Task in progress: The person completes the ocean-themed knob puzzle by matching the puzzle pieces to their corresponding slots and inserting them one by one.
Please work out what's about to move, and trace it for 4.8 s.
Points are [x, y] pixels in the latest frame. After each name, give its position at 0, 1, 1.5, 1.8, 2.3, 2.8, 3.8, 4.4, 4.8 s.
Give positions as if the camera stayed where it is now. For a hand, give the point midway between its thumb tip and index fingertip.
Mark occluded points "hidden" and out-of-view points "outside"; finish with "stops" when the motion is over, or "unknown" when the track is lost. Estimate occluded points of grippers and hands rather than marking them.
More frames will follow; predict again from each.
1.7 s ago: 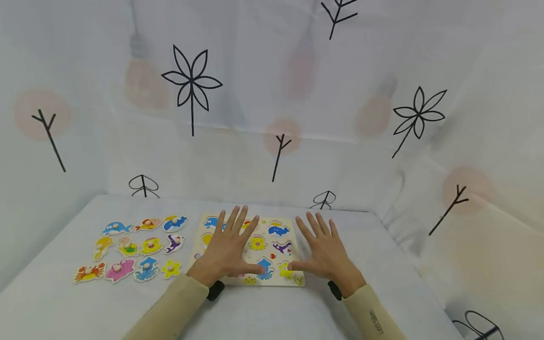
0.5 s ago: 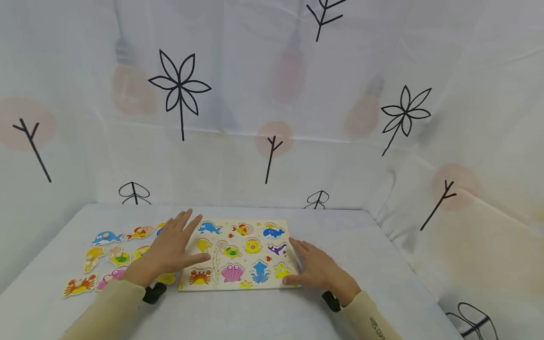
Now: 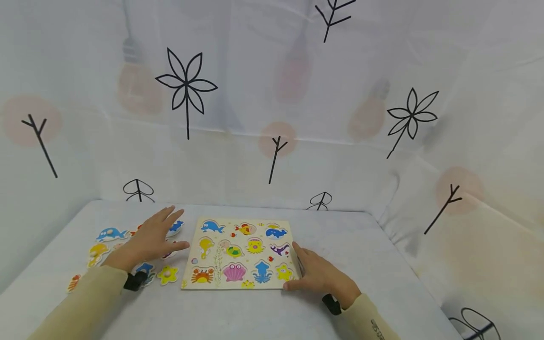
dark blue whale puzzle piece: [173, 227] [173, 225] [174, 225] [174, 225] [174, 225] [191, 223] [242, 232] [259, 233] [269, 233]
left hand: [192, 229] [182, 230] [180, 231] [179, 230] [179, 229] [195, 226] [247, 234] [266, 234] [275, 234]

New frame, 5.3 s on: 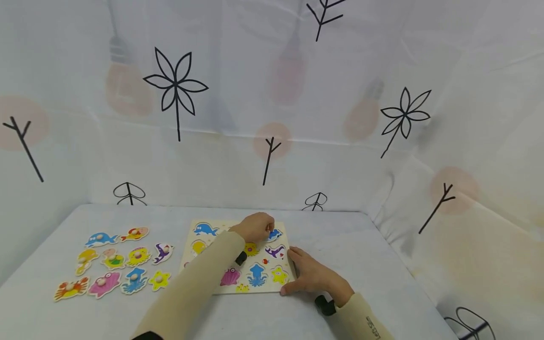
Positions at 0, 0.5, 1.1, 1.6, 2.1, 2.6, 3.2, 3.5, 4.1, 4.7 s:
left hand: [278, 235] [280, 235] [281, 235] [280, 234] [280, 233] [267, 237] [229, 243] [209, 246] [175, 239] [151, 237]

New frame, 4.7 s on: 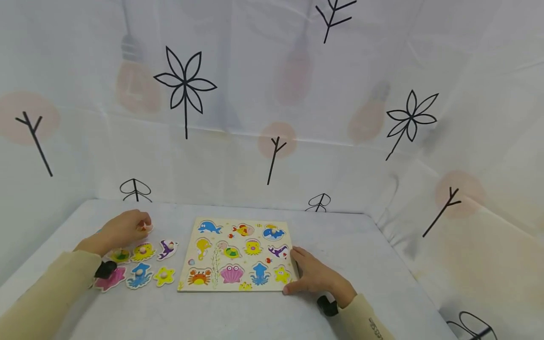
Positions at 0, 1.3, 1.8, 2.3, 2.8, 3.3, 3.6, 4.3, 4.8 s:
red and yellow fish puzzle piece: [144, 228] [145, 229] [147, 229] [180, 226] [212, 225] [239, 229] [242, 230] stops
left hand: [156, 233] [151, 234] [154, 233] [187, 230] [218, 226] [245, 231] [249, 231] [253, 231] [254, 231]

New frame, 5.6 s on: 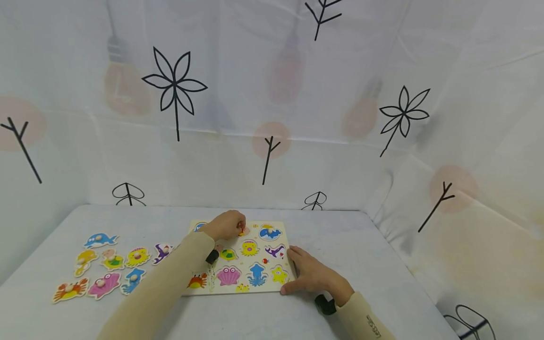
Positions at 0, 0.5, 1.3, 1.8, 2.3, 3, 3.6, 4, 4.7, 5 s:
light blue dolphin puzzle piece: [100, 241] [100, 241] [100, 241] [100, 241] [100, 241] [100, 241] [101, 239] [101, 239] [114, 236] [119, 234]
left hand: [249, 232] [248, 233] [215, 239] [184, 245] [157, 245] [117, 243] [108, 242] [107, 242] unknown

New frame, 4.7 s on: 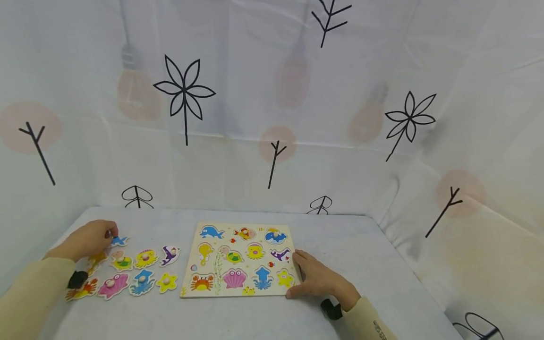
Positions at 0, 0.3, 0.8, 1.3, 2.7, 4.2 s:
light blue dolphin puzzle piece: [124, 237] [129, 236] [164, 233] [192, 233] [213, 233] [211, 232]

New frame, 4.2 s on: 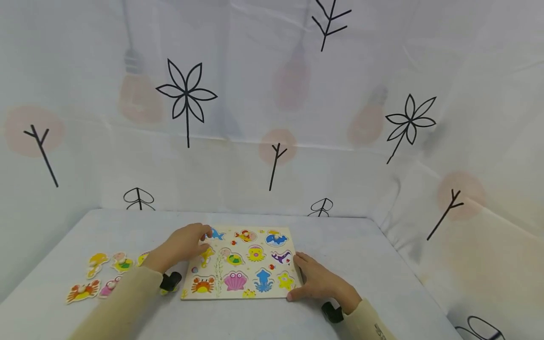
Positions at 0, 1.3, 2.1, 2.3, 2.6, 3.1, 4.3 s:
purple and white whale puzzle piece: hidden [173, 255] [173, 255] [175, 255] [181, 255] [208, 256] [266, 259]
left hand: [216, 244] [184, 259] [185, 259] [186, 258] [192, 258] [216, 259] [276, 264]

